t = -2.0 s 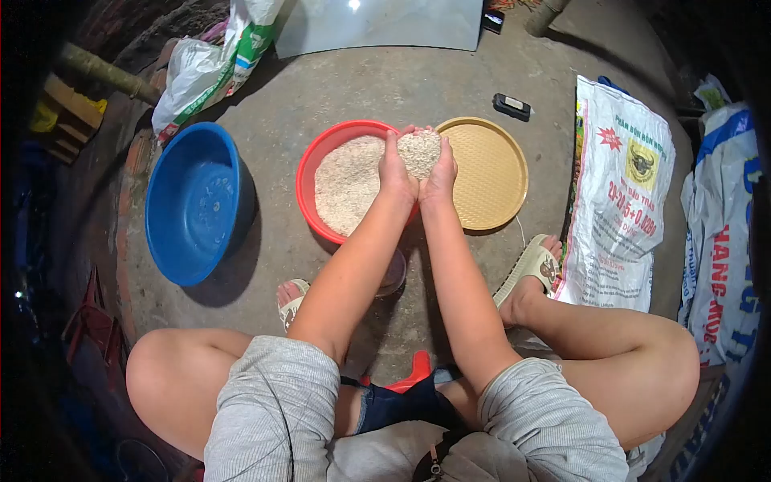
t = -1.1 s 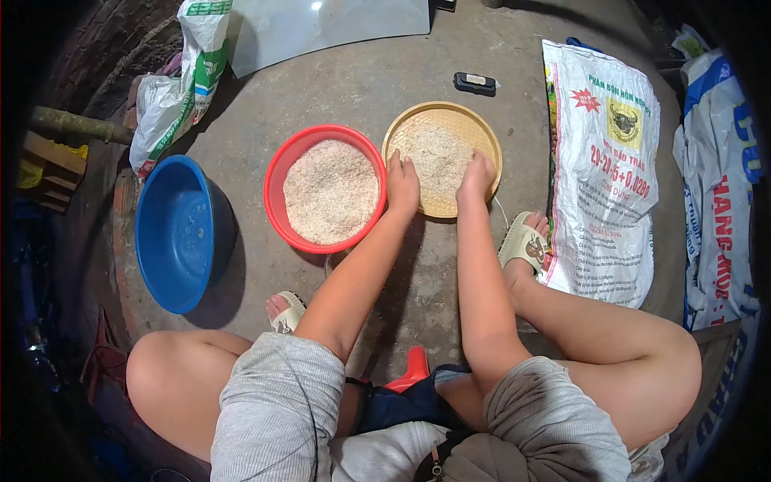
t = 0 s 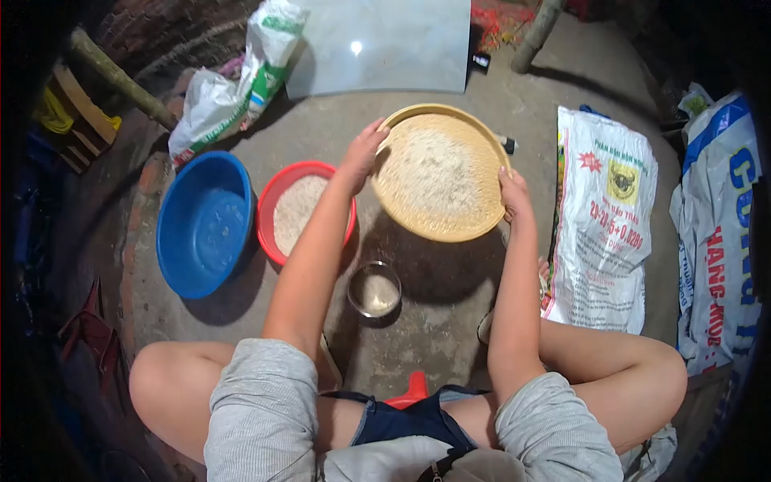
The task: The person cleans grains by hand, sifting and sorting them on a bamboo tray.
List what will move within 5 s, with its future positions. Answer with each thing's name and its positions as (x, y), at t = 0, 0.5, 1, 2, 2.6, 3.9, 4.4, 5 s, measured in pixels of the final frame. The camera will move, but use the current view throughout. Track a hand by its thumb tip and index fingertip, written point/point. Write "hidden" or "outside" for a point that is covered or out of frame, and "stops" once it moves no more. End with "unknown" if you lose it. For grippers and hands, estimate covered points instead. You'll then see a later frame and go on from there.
round woven bamboo tray: (441, 174) (352, 189) (317, 189) (363, 123) (327, 79) (343, 75) (385, 87) (361, 74)
left hand: (382, 128)/(386, 123) (230, 185)/(250, 183) (181, 145)/(205, 152) (233, 106)/(253, 108) (233, 71)/(248, 68) (253, 55)/(267, 54) (285, 72)/(295, 73) (271, 57)/(284, 52)
right hand: (500, 166)/(491, 167) (454, 104)/(445, 131) (514, 101)/(487, 130) (465, 74)/(458, 87) (452, 34)/(442, 43) (460, 36)/(447, 40) (465, 56)/(446, 59) (472, 36)/(455, 36)

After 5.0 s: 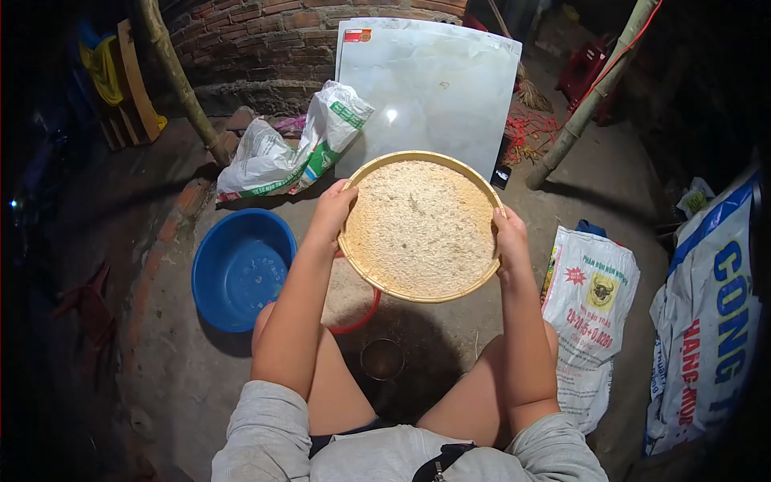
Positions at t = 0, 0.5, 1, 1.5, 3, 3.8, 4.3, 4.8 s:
round woven bamboo tray: (420, 227) (413, 226) (408, 217) (433, 223) (438, 222) (413, 219) stops
left hand: (360, 188)/(368, 185) (354, 188)/(363, 186) (351, 178)/(358, 176) (369, 189)/(372, 189) (370, 189)/(372, 189) (345, 188)/(348, 190) stops

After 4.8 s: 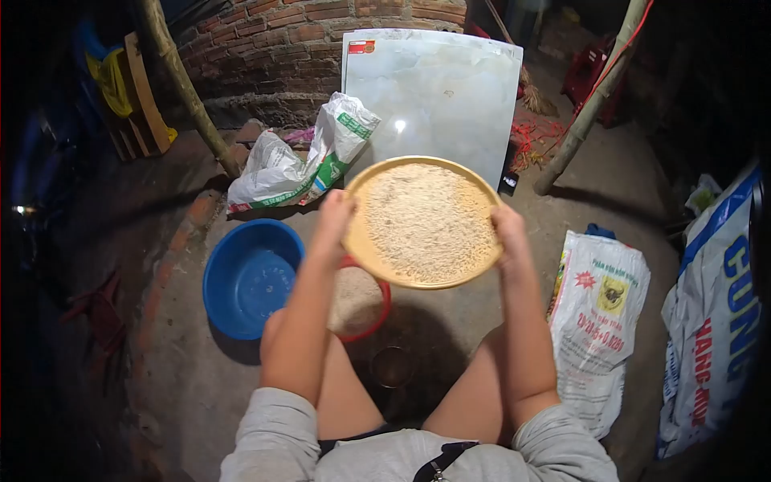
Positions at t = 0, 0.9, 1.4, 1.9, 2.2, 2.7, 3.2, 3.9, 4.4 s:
round woven bamboo tray: (424, 222) (364, 245) (326, 241) (334, 236) (345, 224) (398, 225) (416, 225) (418, 223) (381, 220)
left hand: (356, 198)/(358, 197) (384, 222)/(375, 188) (355, 265)/(356, 259) (229, 233)/(224, 222) (245, 211)/(227, 207) (332, 209)/(339, 205) (355, 190)/(366, 186) (345, 198)/(352, 192) (312, 196)/(318, 188)
right hand: (490, 205)/(479, 200) (429, 223)/(423, 215) (383, 227)/(377, 221) (385, 221)/(379, 217) (401, 212)/(395, 207) (461, 206)/(448, 207) (492, 218)/(488, 210) (512, 209)/(480, 201) (400, 357)/(399, 349)

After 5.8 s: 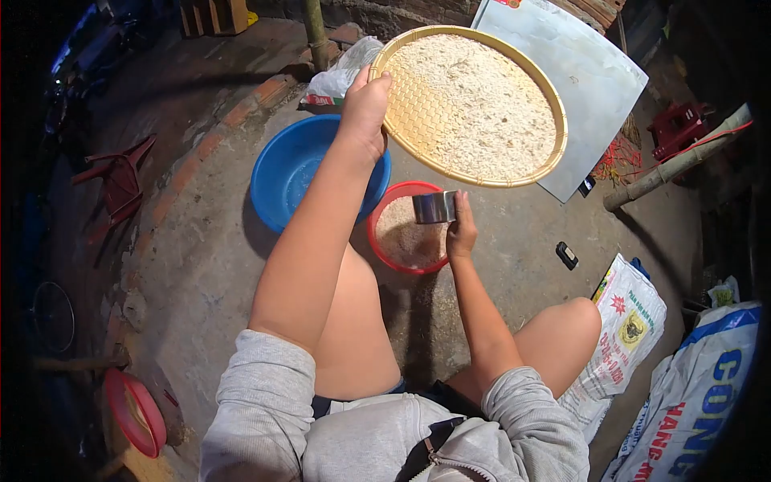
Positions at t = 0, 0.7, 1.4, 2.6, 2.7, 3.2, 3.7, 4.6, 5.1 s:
round woven bamboo tray: (467, 106) (466, 101) (412, 77) (434, 88) (433, 87) (432, 83) (428, 79) (416, 80) (470, 87)
small steel cup: (434, 207) (438, 204) (480, 247) stops
left hand: (388, 73)/(397, 62) (389, 73)/(397, 64) (328, 77)/(333, 67) (368, 81)/(368, 70) (367, 79)/(369, 71) (365, 87)/(363, 75) (365, 92)/(362, 78) (349, 78)/(349, 64) (393, 73)/(396, 61)
right hand: (461, 217)/(460, 191) (461, 220)/(470, 192) (447, 224)/(456, 204) (416, 244)/(412, 242) (415, 230)/(412, 227) (428, 231)/(420, 224) (424, 256)/(414, 249) (422, 239)/(420, 225) (457, 246)/(451, 239)

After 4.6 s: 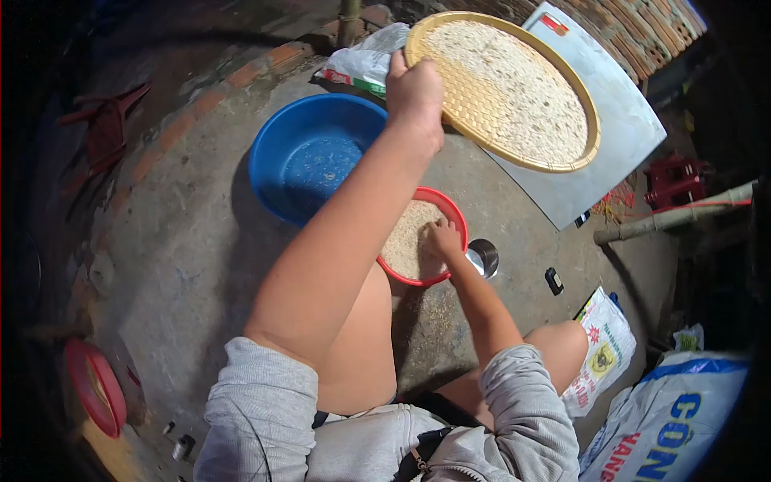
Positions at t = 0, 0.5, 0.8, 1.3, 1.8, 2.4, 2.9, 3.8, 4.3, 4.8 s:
round woven bamboo tray: (502, 92) (550, 117) (585, 174) (597, 259) (607, 274) (596, 257) (592, 256) (592, 249) (608, 252) (592, 242)
red plastic basin of rice: (419, 236) (431, 239) (464, 248) stops
small steel cup: (481, 258) (481, 258) (481, 258) (481, 258) (481, 258) (481, 258) (481, 258) (481, 258) (481, 258) (496, 266)
left hand: (431, 64)/(429, 48) (482, 76)/(482, 63) (555, 122)/(555, 110) (574, 196)/(575, 195) (591, 219)/(590, 214) (584, 197)/(577, 192) (603, 272)/(605, 251) (578, 231)/(577, 227) (506, 243)/(506, 240) (498, 253)/(498, 248)
right hand: (425, 244)/(425, 230) (466, 261)/(460, 251) (617, 226)/(599, 218) (640, 291)/(634, 282) (636, 298)/(632, 291) (628, 287)/(622, 277) (626, 289)/(624, 278) (607, 287)/(613, 284) (618, 292)/(622, 290) (604, 282)/(605, 279)

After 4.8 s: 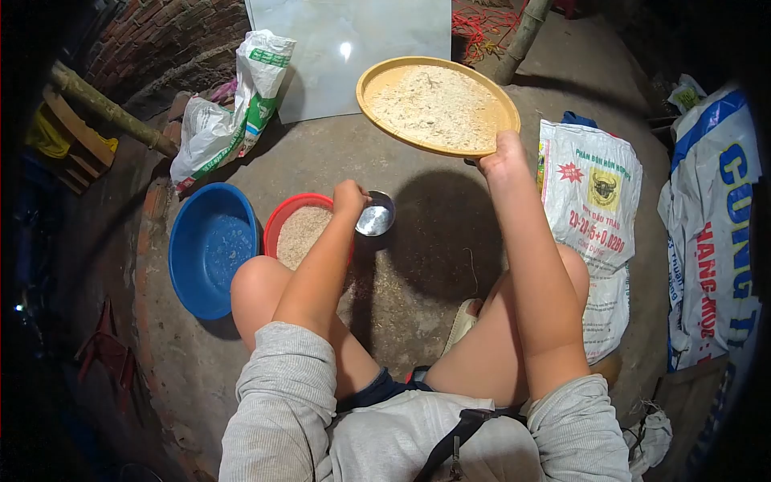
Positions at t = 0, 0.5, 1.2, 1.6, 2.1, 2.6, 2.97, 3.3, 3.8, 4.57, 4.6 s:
round woven bamboo tray: (438, 106) (433, 111) (429, 121) (392, 142) (381, 151) (357, 179) (372, 159) (365, 157) (406, 137) (419, 124) (418, 124)
small steel cup: (373, 214) (372, 215) (339, 242) stops
left hand: (368, 201)/(364, 197) (365, 190)/(358, 190) (309, 90)/(321, 91) (381, 147)/(385, 135) (417, 198)/(424, 190) (393, 156)/(395, 140) (421, 193)/(422, 188) (405, 188)/(406, 186) (369, 143)/(370, 136) (342, 156)/(340, 153) (341, 156)/(340, 154)
right hand: (491, 129)/(496, 123) (486, 132)/(489, 127) (500, 138)/(489, 128) (474, 132)/(473, 116) (456, 149)/(451, 134) (431, 159)/(428, 143) (440, 158)/(429, 147) (431, 155)/(434, 141) (451, 145)/(463, 135) (468, 133)/(470, 127) (468, 132)/(470, 127)

